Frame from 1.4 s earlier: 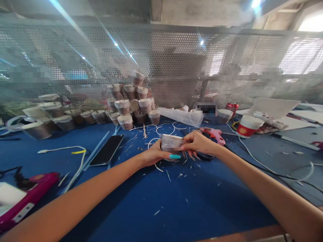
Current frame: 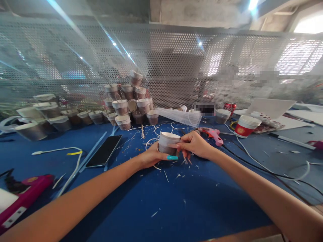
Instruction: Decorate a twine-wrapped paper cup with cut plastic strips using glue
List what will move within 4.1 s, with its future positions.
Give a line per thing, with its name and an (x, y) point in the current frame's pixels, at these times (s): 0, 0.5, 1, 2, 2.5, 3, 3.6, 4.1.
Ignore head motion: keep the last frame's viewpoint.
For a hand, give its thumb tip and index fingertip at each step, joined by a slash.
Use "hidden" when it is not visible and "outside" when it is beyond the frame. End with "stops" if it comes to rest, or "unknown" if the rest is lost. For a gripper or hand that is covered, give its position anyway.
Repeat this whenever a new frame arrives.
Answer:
twine-wrapped paper cup with white plastic strip: (169, 144) (169, 141) (168, 141) (169, 137) (169, 136) (169, 139) stops
left hand: (171, 158)/(177, 144) (167, 150)/(174, 142) (172, 152)/(175, 143) (163, 144)/(172, 139) (161, 142)/(171, 138) (163, 150)/(170, 142) (170, 156)/(175, 141) (173, 153)/(176, 144)
right hand: (174, 147)/(180, 152) (175, 143)/(180, 150) (175, 142)/(179, 150) (178, 139)/(183, 146) (178, 138)/(182, 144) (176, 141)/(184, 146) (175, 142)/(184, 147) (175, 141)/(186, 148)

